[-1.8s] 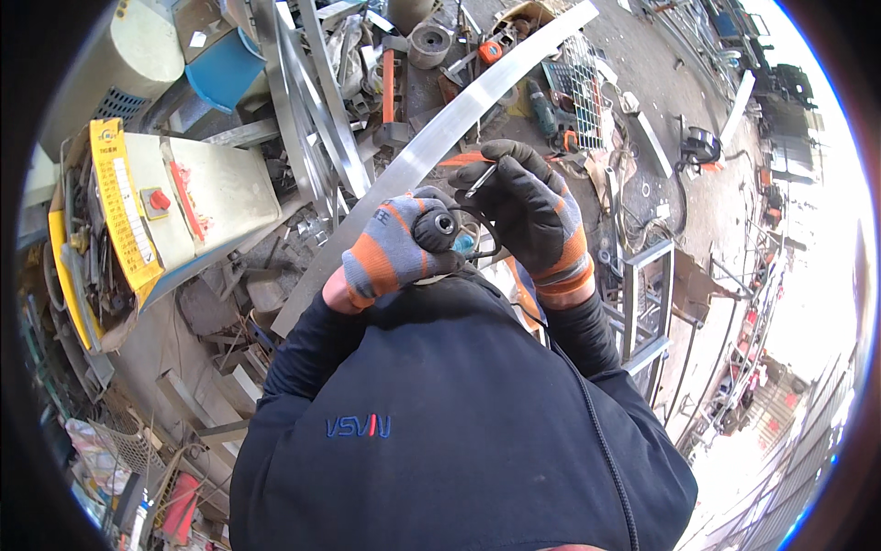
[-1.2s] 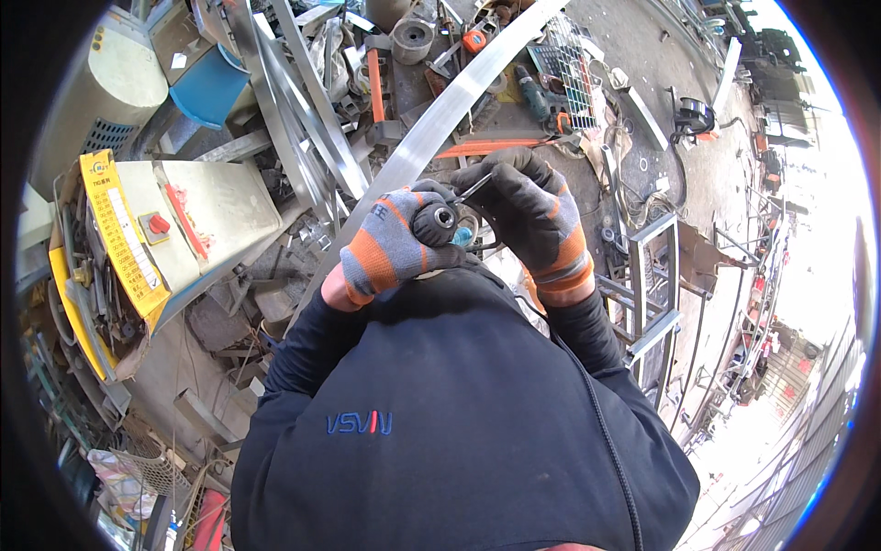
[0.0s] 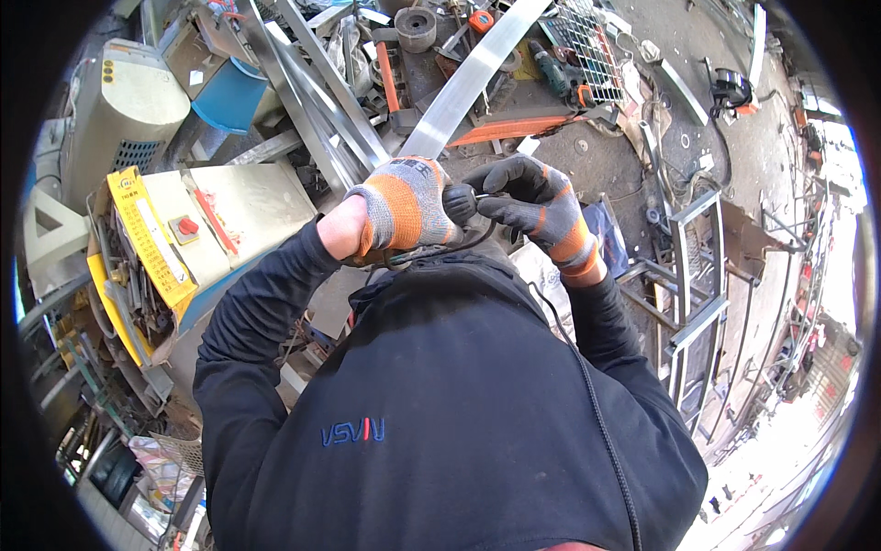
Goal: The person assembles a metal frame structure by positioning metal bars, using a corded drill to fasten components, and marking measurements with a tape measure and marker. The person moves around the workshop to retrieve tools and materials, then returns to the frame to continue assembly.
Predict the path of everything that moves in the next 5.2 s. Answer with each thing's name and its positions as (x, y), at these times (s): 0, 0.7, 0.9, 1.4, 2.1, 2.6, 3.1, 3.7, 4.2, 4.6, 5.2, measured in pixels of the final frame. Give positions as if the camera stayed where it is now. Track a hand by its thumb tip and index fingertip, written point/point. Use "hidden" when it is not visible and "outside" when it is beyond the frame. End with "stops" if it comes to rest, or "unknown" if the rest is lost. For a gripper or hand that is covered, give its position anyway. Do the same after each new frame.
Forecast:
teal corded drill: (429, 227) (452, 234) (462, 235) (459, 232) (450, 230) (462, 237) (447, 231) (441, 242) (444, 246) (444, 251) (430, 252)
small metal drill bit: (489, 197) (517, 211) (518, 214) (520, 211) (516, 208) (512, 199) (508, 187) (500, 191) (498, 201) (494, 205) (486, 214)
left hand: (443, 225)/(433, 204) (485, 247)/(458, 223) (488, 242)/(460, 227) (484, 246)/(465, 227) (476, 243)/(454, 217) (483, 247)/(468, 221) (486, 236)/(463, 214) (478, 241)/(456, 220) (482, 244)/(457, 228) (471, 253)/(448, 238) (457, 255)/(443, 238)
right hand: (485, 210)/(486, 188) (505, 235)/(514, 151) (505, 239)/(503, 156) (506, 235)/(502, 156) (514, 226)/(505, 166) (502, 244)/(486, 169) (494, 227)/(496, 193) (487, 223)/(486, 162) (484, 231)/(484, 159) (481, 240)/(464, 170) (492, 234)/(475, 192)

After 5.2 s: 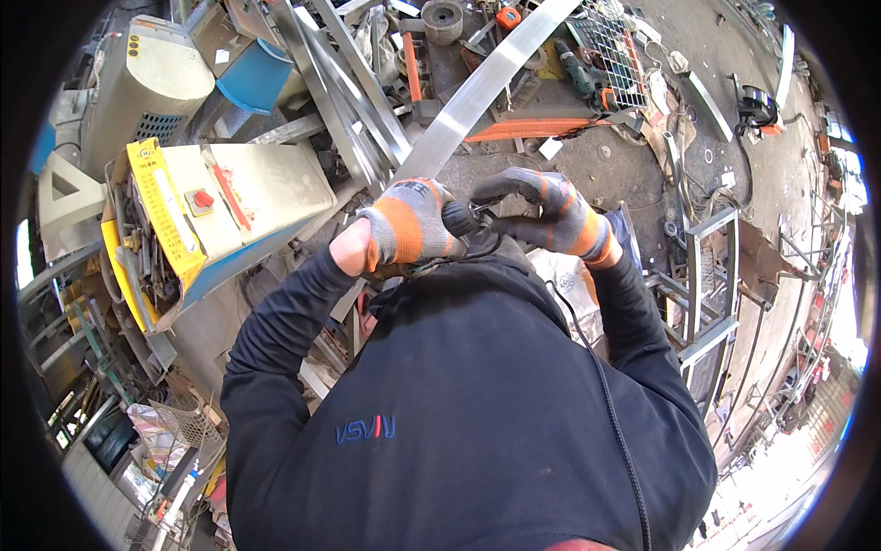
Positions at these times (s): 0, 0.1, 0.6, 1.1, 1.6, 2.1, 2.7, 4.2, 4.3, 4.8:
teal corded drill: (434, 241) (434, 240) (428, 237) (425, 229) (356, 199) (324, 199) (367, 206) (571, 278) (599, 287) (622, 316)
small metal drill bit: (489, 205) (489, 203) (485, 191) (481, 182) (349, 123) hidden hidden hidden hidden hidden
left hand: (460, 245)/(448, 228) (460, 243)/(448, 226) (457, 238)/(441, 223) (451, 230)/(439, 209) (374, 179)/(375, 160) (314, 162)/(313, 144) (389, 138)/(387, 125) (609, 267)/(621, 235) (628, 276)/(639, 247) (657, 328)/(659, 322)
right hand: (494, 226)/(479, 182) (497, 217)/(485, 193) (463, 220)/(445, 149) (444, 215)/(403, 128) (399, 124)/(366, 51) (283, 136)/(254, 126) (311, 135)/(294, 145) (605, 223)/(607, 215) (635, 237)/(635, 229) (671, 311)/(668, 306)

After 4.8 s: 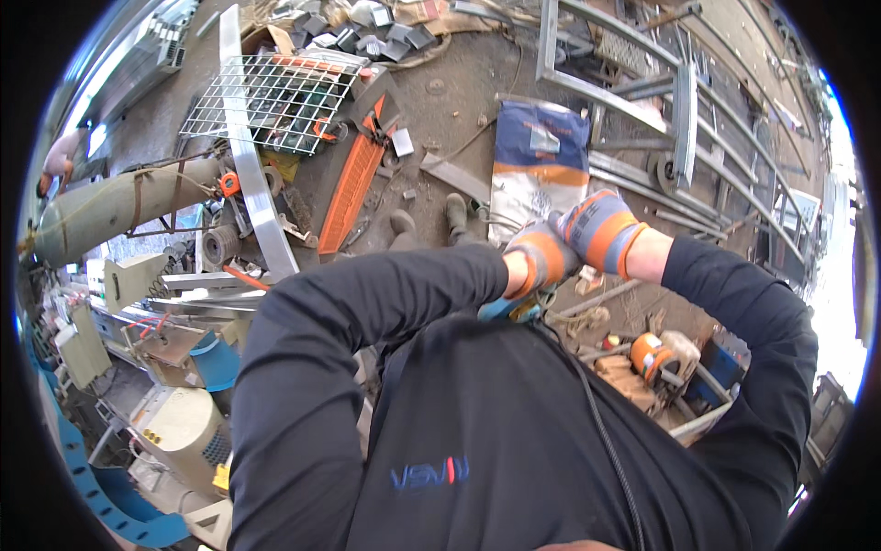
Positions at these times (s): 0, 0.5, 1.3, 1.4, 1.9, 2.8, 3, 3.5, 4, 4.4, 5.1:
teal corded drill: (520, 298) (461, 204) outside outside outside hidden hidden hidden hidden hidden outside
left hand: (576, 253)/(577, 237) (513, 164)/(512, 146) outside outside outside unknown
right hand: (566, 229)/(562, 222) (481, 117)/(477, 107) outside outside outside unknown

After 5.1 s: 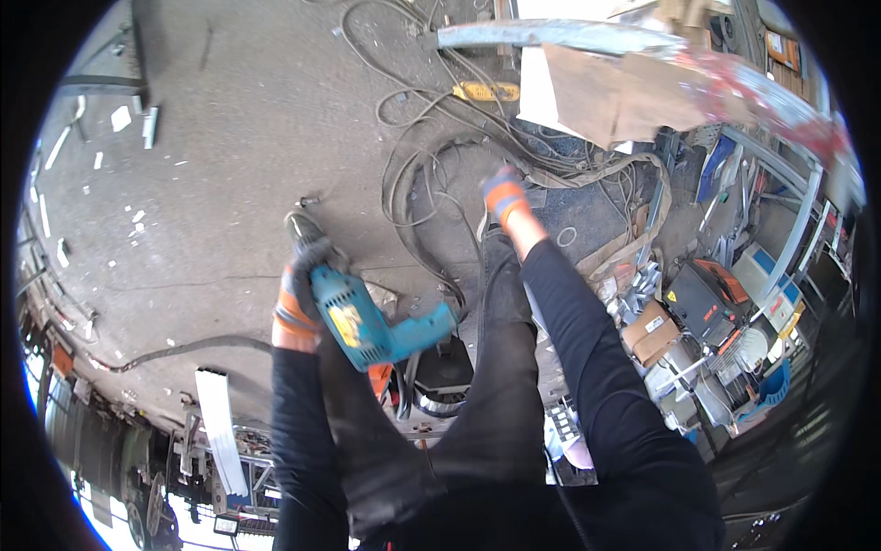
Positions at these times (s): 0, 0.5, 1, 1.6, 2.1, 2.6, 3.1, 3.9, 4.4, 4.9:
teal corded drill: (351, 314) (403, 305) (393, 294) (408, 292) (406, 289) (375, 277) (374, 271) (315, 299) (301, 323) (301, 301)
small metal drill bit: (293, 209) (431, 237) (428, 237) (455, 248) (446, 241) (406, 222) (396, 213) hidden hidden hidden
yellow power strip: (486, 91) (486, 91) (466, 78) (392, 89) (387, 93) (388, 65) (330, 100) (228, 128) stops
left hand: (322, 246)/(323, 254) (437, 268)/(433, 267) (429, 265)/(410, 268) (451, 275)/(436, 273) (441, 269)/(425, 267) (404, 252)/(392, 253) (393, 247)/(382, 247) (316, 282)/(328, 274) (304, 309)/(315, 295) (287, 277)/(306, 266)
right hand: (483, 178)/(493, 176) (456, 96)/(460, 85) (445, 67)/(472, 58) (373, 167)/(366, 155) (383, 115)/(403, 106) (374, 84)/(389, 76) (339, 93)/(351, 87) (320, 202)/(328, 181) (221, 160)/(236, 149) (218, 116)/(227, 97)

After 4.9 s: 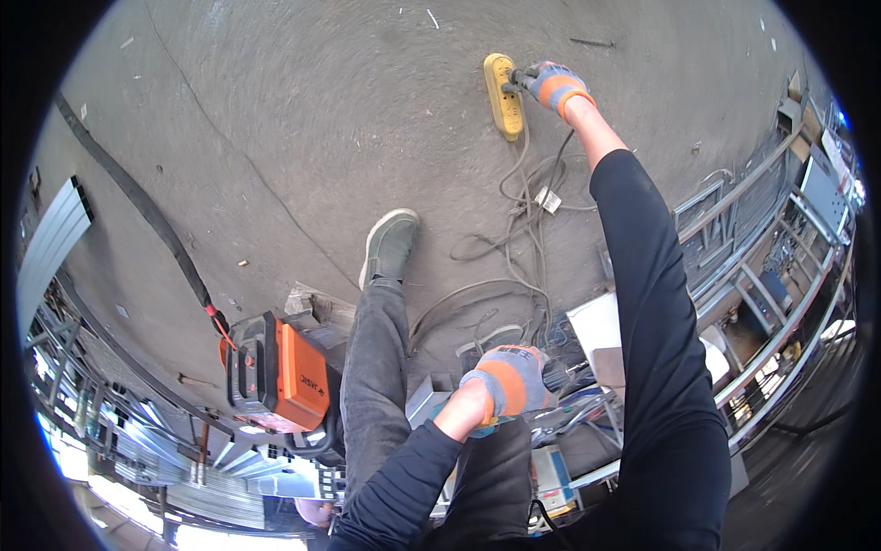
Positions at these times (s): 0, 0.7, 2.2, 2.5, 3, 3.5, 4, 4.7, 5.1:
teal corded drill: (496, 399) (528, 396) (500, 444) outside hidden hidden hidden hidden hidden
left hand: (540, 393)/(530, 380) (570, 393)/(558, 384) (498, 407)/(496, 392) outside unknown
right hand: (519, 76)/(534, 76) (521, 69)/(539, 71) (528, 486)/(531, 454) outside unknown

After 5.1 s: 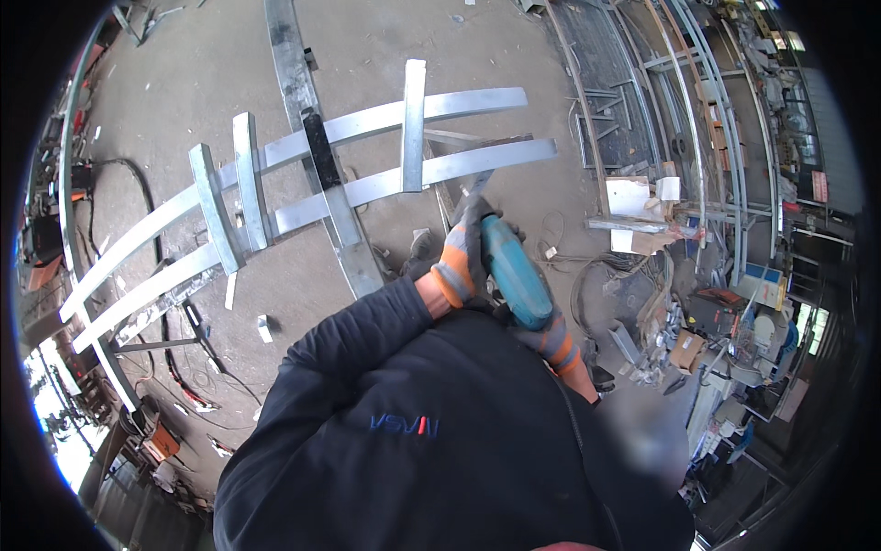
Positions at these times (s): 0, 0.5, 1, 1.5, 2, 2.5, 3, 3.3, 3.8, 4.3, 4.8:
teal corded drill: (512, 269) (537, 229) (545, 179) (553, 179) (536, 193) (551, 218) (537, 220) (538, 219) (538, 221) (515, 203) (534, 233)
small metal drill bit: (465, 191) (483, 177) (486, 135) hidden hidden hidden hidden hidden hidden hidden hidden
short square metal tube: (413, 125) (410, 112) (295, 58) (297, 18) stops
short square metal tube: (251, 180) (251, 180) (251, 180) (251, 180) (259, 78) (283, 37) (270, 45) (276, 10) (287, 14) stops
short square metal tube: (216, 208) (216, 208) (216, 208) (216, 208) (216, 208) (216, 208) (216, 208) (216, 208) (216, 208) (215, 172) (300, 76)
left hand: (474, 196)/(499, 212) (433, 157)/(406, 118) (312, 90)/(280, 81) (286, 63)/(259, 56) (273, 90)/(244, 69) (297, 50)/(276, 43) (286, 50)/(269, 51) (285, 16)/(272, 15) (283, 2)/(251, 8) (227, 191)/(204, 187) (293, 83)/(288, 61)
right hand: (507, 329)/(525, 270) (539, 274)/(541, 271) (560, 215)/(562, 197) (564, 216)/(568, 213) (543, 233)/(562, 199) (559, 263)/(569, 244) (541, 258)/(557, 225) (544, 253)/(563, 219) (546, 255)/(559, 227) (528, 240)/(534, 213) (540, 275)/(554, 248)

